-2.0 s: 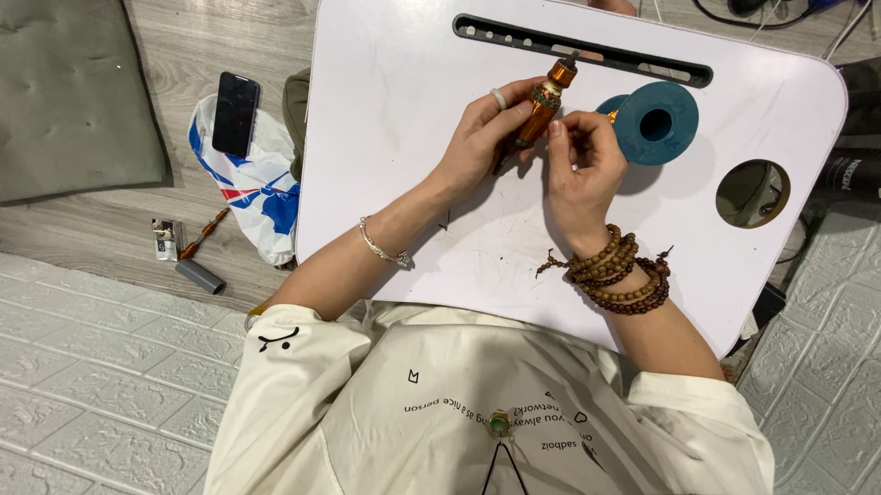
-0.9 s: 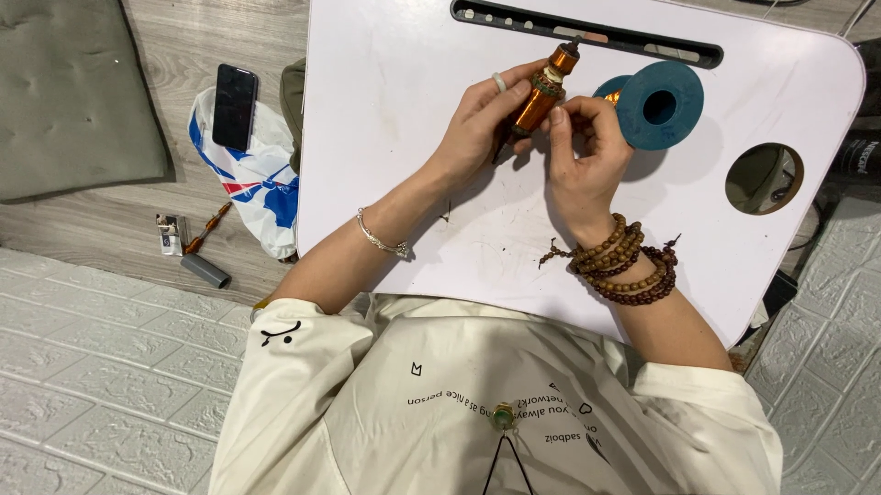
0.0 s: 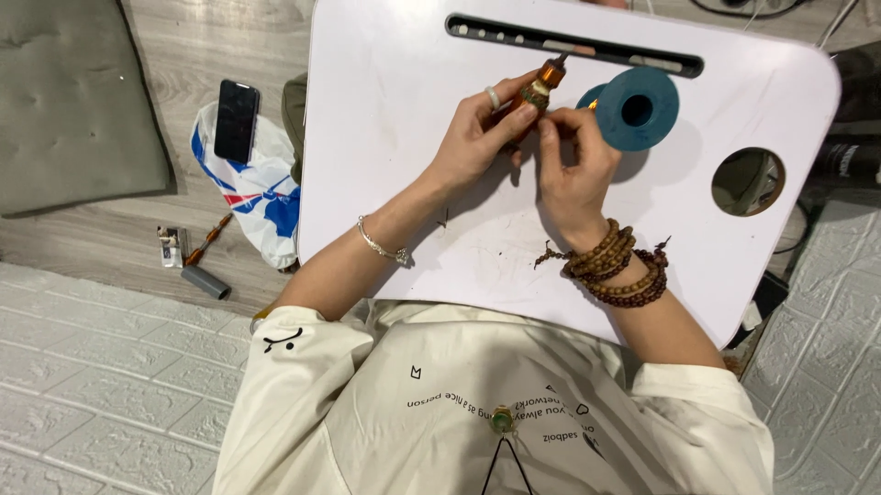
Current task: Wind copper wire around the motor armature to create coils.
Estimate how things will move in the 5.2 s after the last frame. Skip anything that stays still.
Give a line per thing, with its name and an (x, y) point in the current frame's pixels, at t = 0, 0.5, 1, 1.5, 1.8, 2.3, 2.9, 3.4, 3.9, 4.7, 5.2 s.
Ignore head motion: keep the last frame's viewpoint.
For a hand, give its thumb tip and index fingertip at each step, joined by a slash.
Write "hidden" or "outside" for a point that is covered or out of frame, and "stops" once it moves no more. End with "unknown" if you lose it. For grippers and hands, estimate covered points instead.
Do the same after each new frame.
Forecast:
copper-wound motor armature: (527, 110) (524, 92) (512, 86) (510, 83) (498, 76) (471, 59) (522, 102) stops
blue spool of copper wire: (626, 109) (623, 106) (694, 99) (748, 84) (770, 91) (777, 96) (754, 72) stops
left hand: (535, 113)/(550, 74) (521, 93)/(530, 50) (506, 83)/(506, 30) (511, 77)/(503, 20) (495, 62)/(493, 10) (465, 44)/outside (514, 91)/(536, 68) (522, 101)/(545, 78) (514, 94)/(537, 68) (517, 112)/(538, 80) (518, 92)/(537, 80)
right hand: (549, 119)/(545, 124) (610, 110)/(622, 116) (677, 66)/(697, 122) (735, 92)/(728, 90) (745, 90)/(759, 92) (783, 77)/(805, 93) (541, 106)/(544, 112) (543, 107)/(543, 114) (542, 111)/(541, 115) (540, 111)/(539, 119) (546, 110)/(545, 114)

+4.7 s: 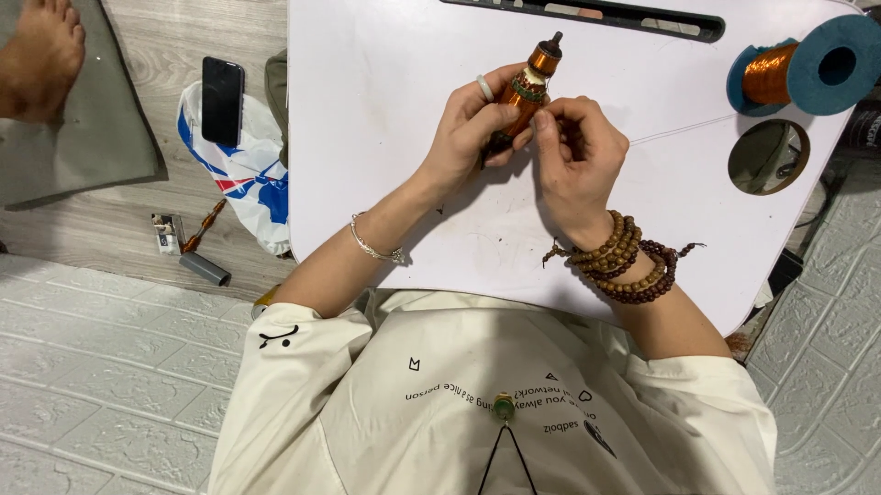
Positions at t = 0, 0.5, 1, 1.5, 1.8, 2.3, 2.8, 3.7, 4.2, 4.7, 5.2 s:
left hand: (515, 110)/(539, 72) (516, 90)/(538, 73) (522, 93)/(544, 48) (529, 105)/(530, 81) (516, 95)/(533, 51) (513, 106)/(538, 76) (521, 99)/(545, 66) (508, 104)/(545, 74) (522, 98)/(542, 55) (529, 105)/(543, 80) (514, 90)/(542, 71)

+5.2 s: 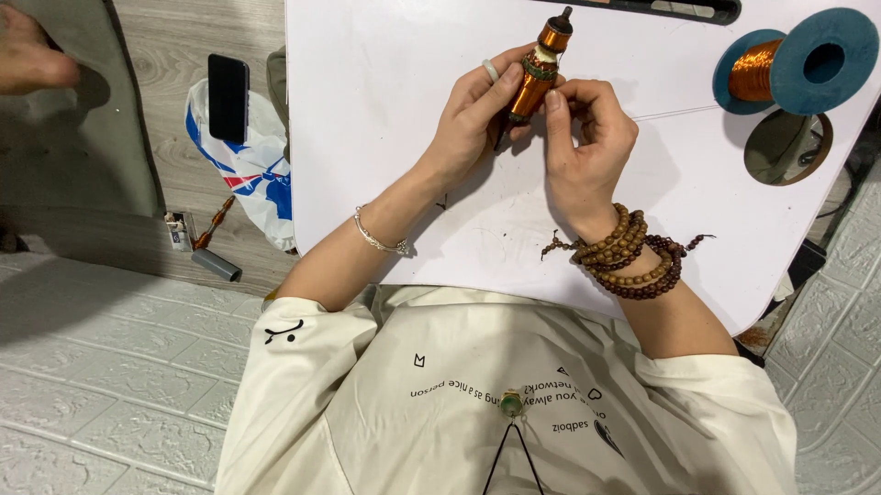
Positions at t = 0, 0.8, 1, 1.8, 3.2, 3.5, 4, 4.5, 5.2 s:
left hand: (519, 71)/(550, 50) (516, 64)/(544, 54) (520, 91)/(551, 53) (529, 92)/(555, 68) (535, 104)/(555, 62) (534, 84)/(555, 54) (526, 74)/(550, 57) (517, 66)/(537, 60) (523, 74)/(543, 62)

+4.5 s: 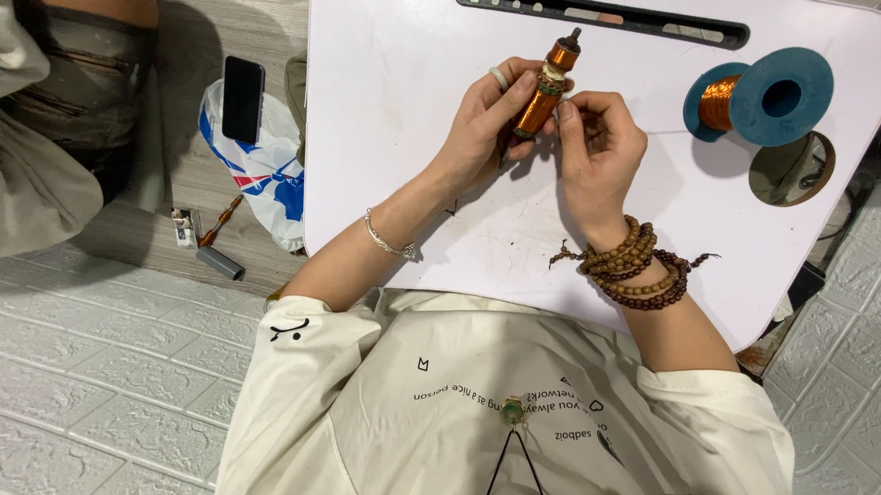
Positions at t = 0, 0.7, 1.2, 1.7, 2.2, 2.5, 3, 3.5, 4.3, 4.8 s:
left hand: (532, 80)/(551, 76) (538, 88)/(557, 78) (527, 84)/(558, 59) (532, 89)/(546, 42) (521, 79)/(537, 39) (517, 79)/(532, 37) (514, 85)/(547, 49) (529, 100)/(554, 57) (530, 109)/(561, 93) (531, 87)/(557, 62)
right hand: (565, 103)/(562, 109) (569, 107)/(568, 112) (576, 105)/(574, 111) (609, 97)/(608, 105) (629, 94)/(631, 102) (625, 95)/(627, 105) (588, 97)/(592, 102) (578, 101)/(580, 107) (571, 102)/(572, 107) (569, 106)/(570, 107)

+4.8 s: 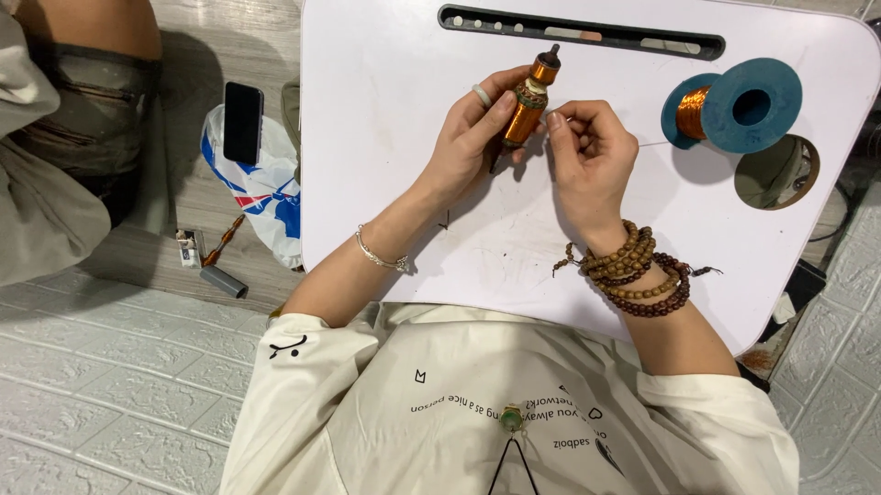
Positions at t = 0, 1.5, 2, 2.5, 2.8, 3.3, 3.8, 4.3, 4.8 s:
left hand: (513, 98)/(538, 74) (510, 129)/(541, 95) (516, 118)/(542, 80) (514, 124)/(539, 93) (523, 120)/(545, 75) (514, 122)/(538, 84) (522, 129)/(541, 90) (514, 128)/(545, 102) (520, 113)/(548, 91)
right hand: (552, 115)/(553, 116) (541, 125)/(541, 128) (547, 121)/(547, 124) (542, 125)/(544, 129) stops

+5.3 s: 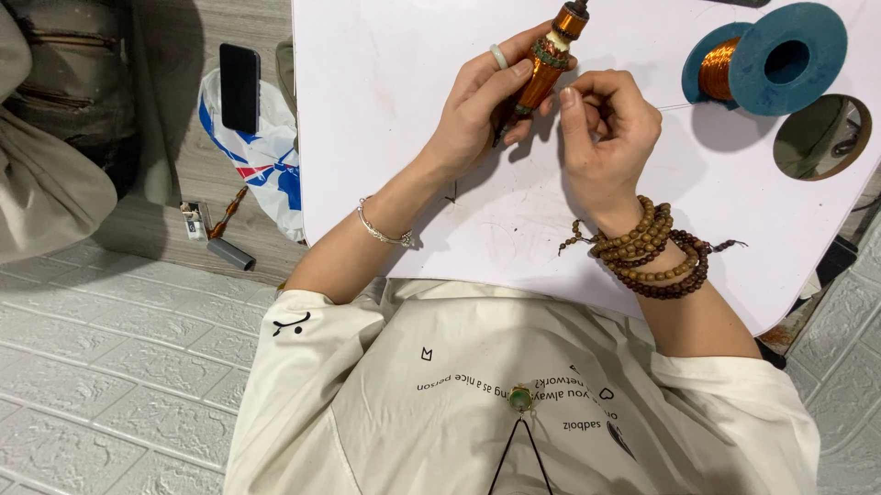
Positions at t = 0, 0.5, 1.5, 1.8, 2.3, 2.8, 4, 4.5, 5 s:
left hand: (529, 65)/(560, 23) (536, 82)/(565, 51) (538, 70)/(569, 33) (528, 56)/(564, 37) (535, 83)/(565, 44) (539, 70)/(565, 27) (540, 75)/(569, 50) (533, 60)/(567, 29) (541, 81)/(568, 49)

